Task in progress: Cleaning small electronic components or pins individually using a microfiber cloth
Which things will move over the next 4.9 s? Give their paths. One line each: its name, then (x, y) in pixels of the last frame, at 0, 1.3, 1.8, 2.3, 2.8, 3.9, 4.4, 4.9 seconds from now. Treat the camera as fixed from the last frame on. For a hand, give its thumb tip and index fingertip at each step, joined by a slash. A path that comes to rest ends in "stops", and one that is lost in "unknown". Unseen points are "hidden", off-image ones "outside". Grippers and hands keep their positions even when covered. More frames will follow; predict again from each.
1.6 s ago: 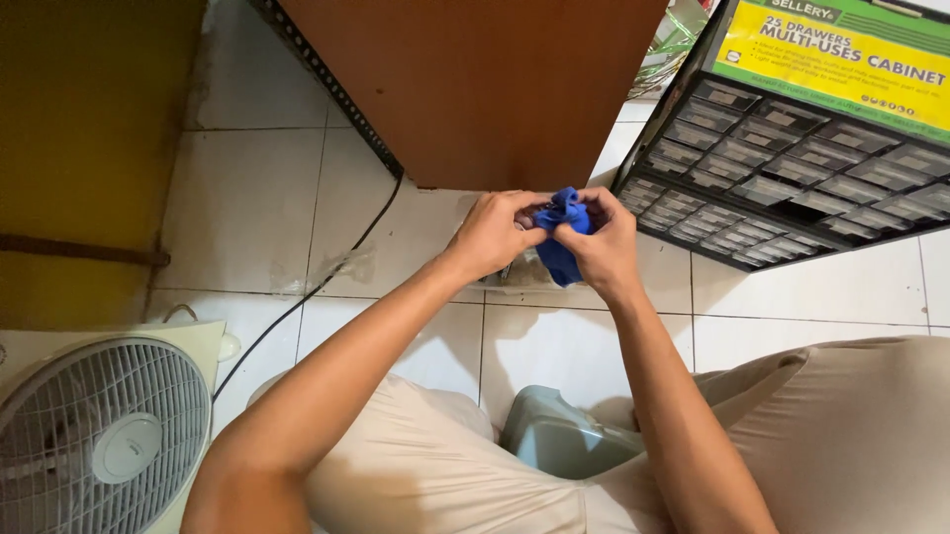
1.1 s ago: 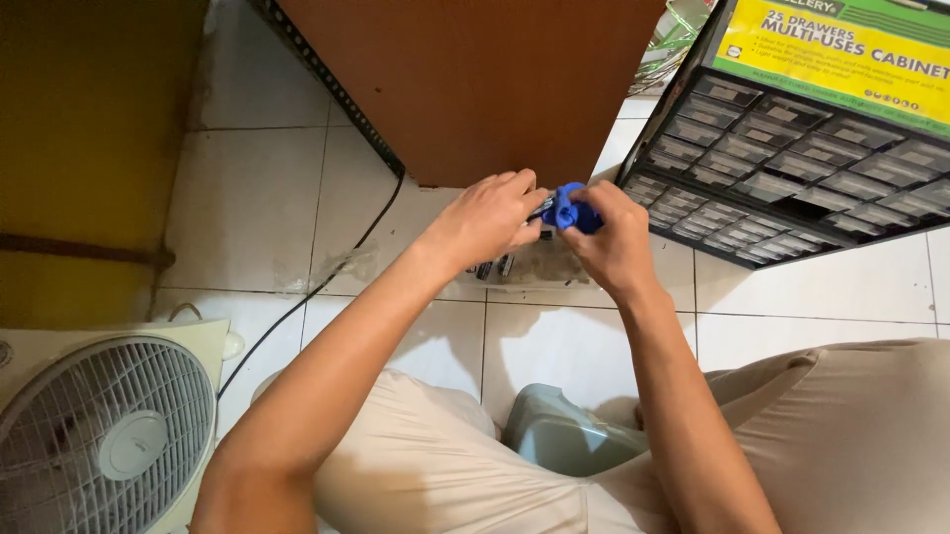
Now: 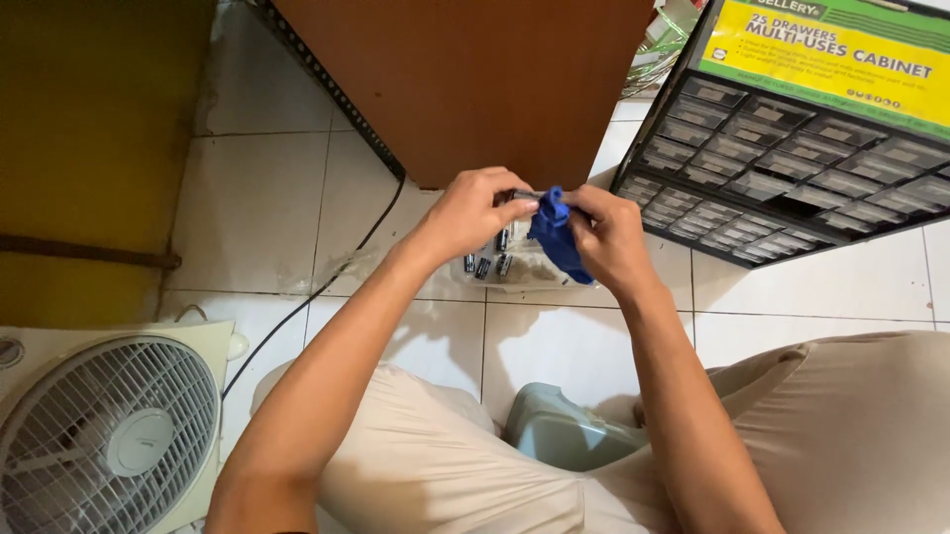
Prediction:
blue microfiber cloth: (558, 237) (555, 202) (574, 160) (566, 188) (568, 193) (580, 184) (563, 195) (550, 178)
black cylindrical capacitor: (525, 196) hidden (545, 128) (539, 142) hidden (539, 147) (533, 159) (529, 132)
left hand: (531, 204)/(535, 195) (532, 145)/(533, 127) (537, 135)/(534, 119) (528, 149)/(525, 131) (540, 164)/(537, 146) (520, 150)/(513, 134) (530, 165)/(525, 149) (525, 142)/(499, 120)
right hand: (567, 207)/(556, 207) (541, 156)/(543, 155) (571, 112)/(576, 112) (545, 139)/(547, 118) (549, 170)/(544, 153) (562, 142)/(562, 131) (534, 165)/(534, 140) (537, 153)/(550, 124)

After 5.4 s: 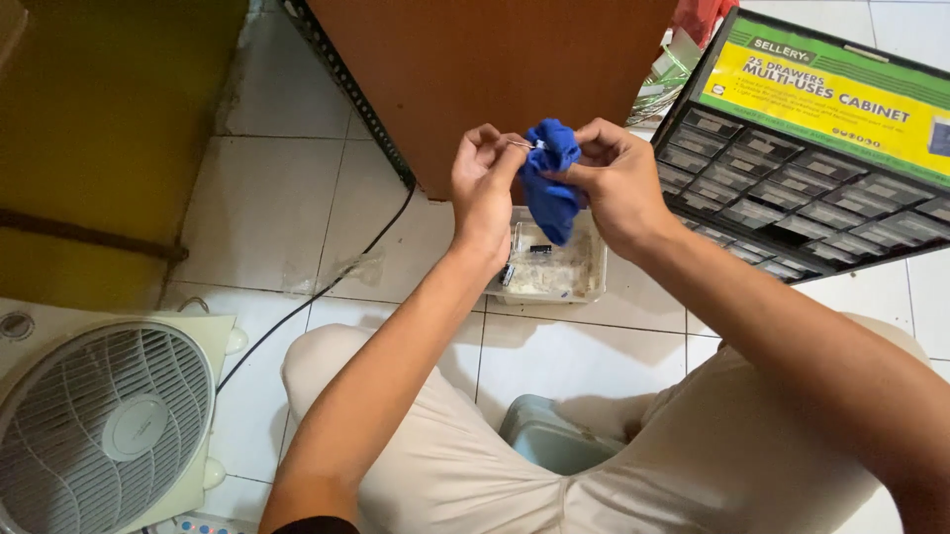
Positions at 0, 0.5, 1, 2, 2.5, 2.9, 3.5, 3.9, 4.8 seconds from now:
blue microfiber cloth: (551, 181) (545, 164) (542, 165) (565, 197) (546, 199) (568, 187) (559, 195) (550, 203) (562, 197)
black cylindrical capacitor: (539, 145) (534, 141) (533, 137) hidden hidden (543, 165) (534, 174) (529, 179) (535, 164)
left hand: (525, 146)/(500, 137) (521, 138)/(520, 132) (518, 141)/(516, 154) (539, 169)/(545, 157) (523, 185)/(535, 182) (530, 177)/(532, 183) (527, 174)/(524, 184) (525, 179)/(531, 190) (533, 170)/(534, 172)
right hand: (538, 164)/(561, 147) (533, 156)/(555, 145) (535, 154)/(552, 143) (555, 149)/(557, 154) (546, 177)/(539, 155) (578, 156)/(555, 150) (535, 171)/(540, 165) (526, 189)/(528, 164) (549, 172)/(550, 158)

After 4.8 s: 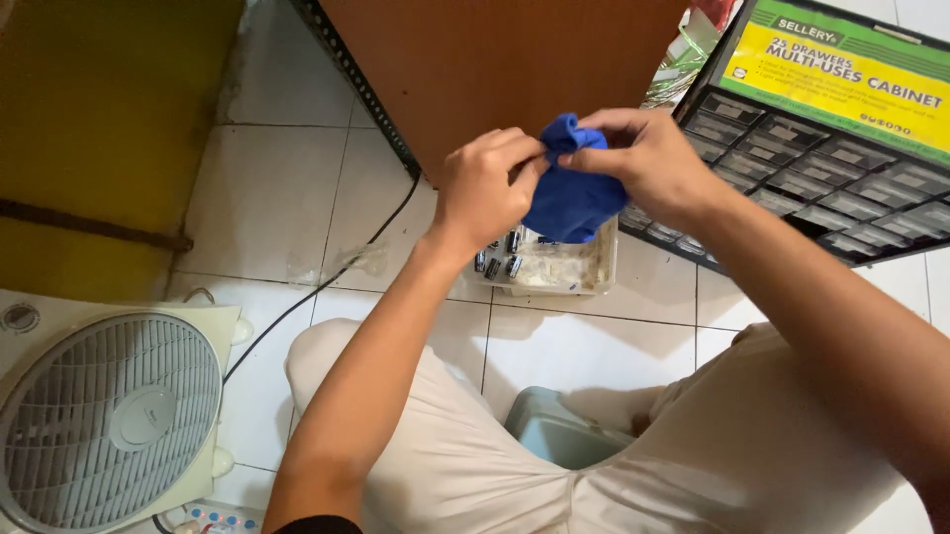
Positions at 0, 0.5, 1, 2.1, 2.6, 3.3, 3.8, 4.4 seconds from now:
blue microfiber cloth: (573, 187) (574, 177) (576, 180) (574, 188) (582, 177) (583, 174) (587, 161) (591, 157)
left hand: (543, 159)/(544, 162) (530, 153)/(533, 159) (545, 144)/(540, 149) (525, 165)/(532, 163) (533, 160)/(537, 162) (530, 146)/(534, 143) (525, 152)/(535, 147) (535, 157)/(546, 154)
right hand: (560, 161)/(561, 146) (575, 143)/(569, 124) (563, 150)/(562, 132) (565, 163)/(564, 144) (568, 152)/(563, 137) (570, 136)/(559, 139) (575, 131)/(563, 134) (576, 124)/(578, 140)

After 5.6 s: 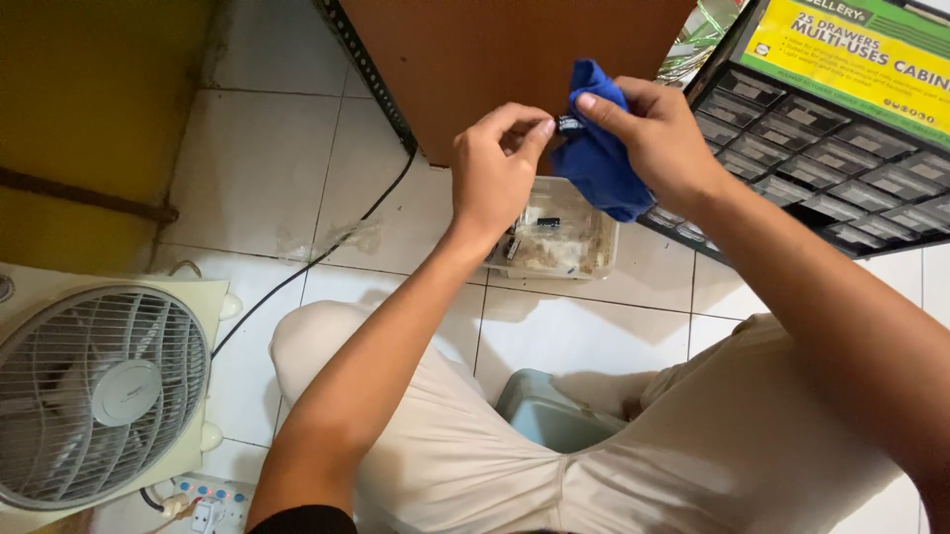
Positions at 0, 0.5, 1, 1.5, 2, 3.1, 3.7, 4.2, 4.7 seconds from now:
left hand: (545, 124)/(551, 129) (548, 128)/(551, 128) (551, 128)/(552, 125) (556, 134)/(557, 128) (552, 133)/(553, 126) (549, 131)/(552, 121) (552, 137)/(559, 144) (550, 110)/(549, 107) (561, 139)/(561, 109)
right hand: (578, 100)/(586, 122) (569, 120)/(573, 127) (545, 119)/(565, 134) (556, 121)/(573, 126) (547, 127)/(566, 126) (558, 137)/(568, 110) (558, 160)/(552, 136) (594, 108)/(592, 93) (550, 138)/(562, 111)

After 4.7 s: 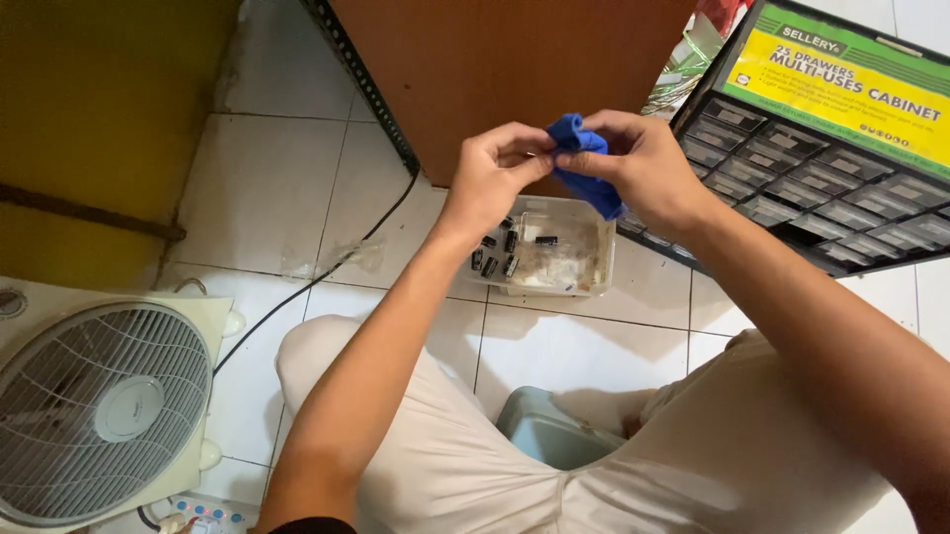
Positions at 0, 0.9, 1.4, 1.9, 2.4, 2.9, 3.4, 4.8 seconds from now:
blue microfiber cloth: (585, 166) (583, 180) (585, 171) (596, 171) (569, 184) (560, 171) (587, 170) (565, 166)
black cylindrical capacitor: hidden hidden (544, 142) (548, 167) (555, 144) (562, 152) (568, 159) (552, 134)
left hand: (557, 163)/(557, 136) (543, 144)/(522, 107) (553, 147)/(548, 117) (560, 181)/(544, 145) (565, 155)/(551, 132) (551, 167)/(553, 141) (562, 159)/(557, 145) (536, 138)/(537, 127)
right hand: (546, 162)/(557, 138) (550, 172)/(557, 117) (584, 123)/(584, 119) (584, 117)/(597, 108) (548, 151)/(554, 148) (555, 161)/(552, 131) (598, 121)/(595, 115) (585, 121)/(577, 130)

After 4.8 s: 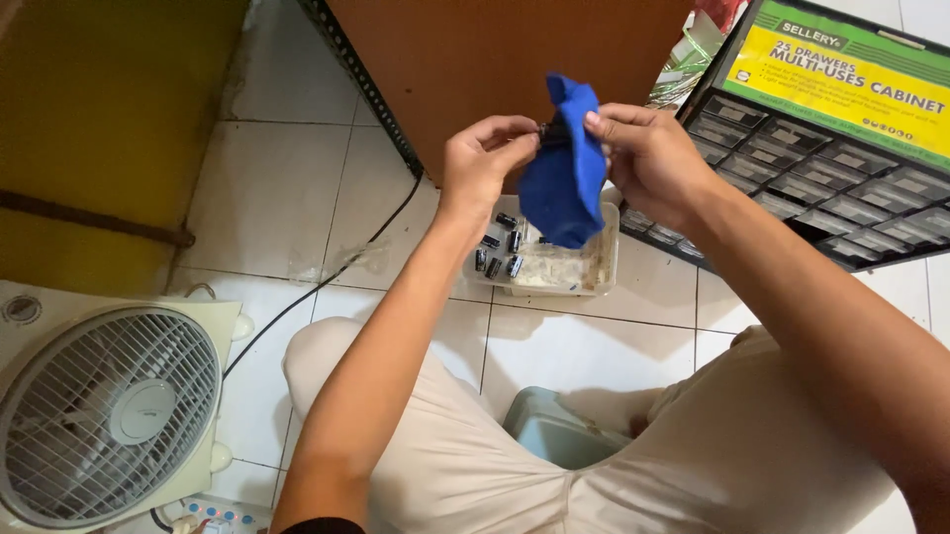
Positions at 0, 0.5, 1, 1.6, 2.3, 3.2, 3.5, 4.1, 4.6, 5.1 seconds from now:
blue microfiber cloth: (566, 166) (559, 173) (565, 168) (565, 187) (615, 165) (582, 204) (569, 213) (558, 179) (541, 202) (539, 194)
black cylindrical capacitor: (551, 135) (550, 136) (549, 138) (552, 169) (555, 194) (544, 221) hidden hidden hidden hidden
black cylindrical capacitor: (514, 240) (514, 240) (514, 240) (514, 240) (514, 240) hidden hidden (537, 183) (531, 151) (527, 145)
left hand: (536, 139)/(537, 128) (546, 146)/(536, 128) (543, 141)/(522, 130) (549, 166)/(532, 145) (539, 200)/(539, 183) (500, 243)/(499, 241) (513, 249)/(511, 250) (529, 179)/(534, 188) (531, 150)/(536, 166) (536, 162)/(533, 150)
right hand: (584, 121)/(577, 131) (557, 156)/(555, 142) (566, 145)/(566, 136) (558, 163)/(558, 149) (603, 136)/(602, 129) (570, 177)/(568, 174) (554, 191)/(550, 180) (533, 163)/(532, 154) (533, 170)/(531, 156) (525, 168)/(525, 151)

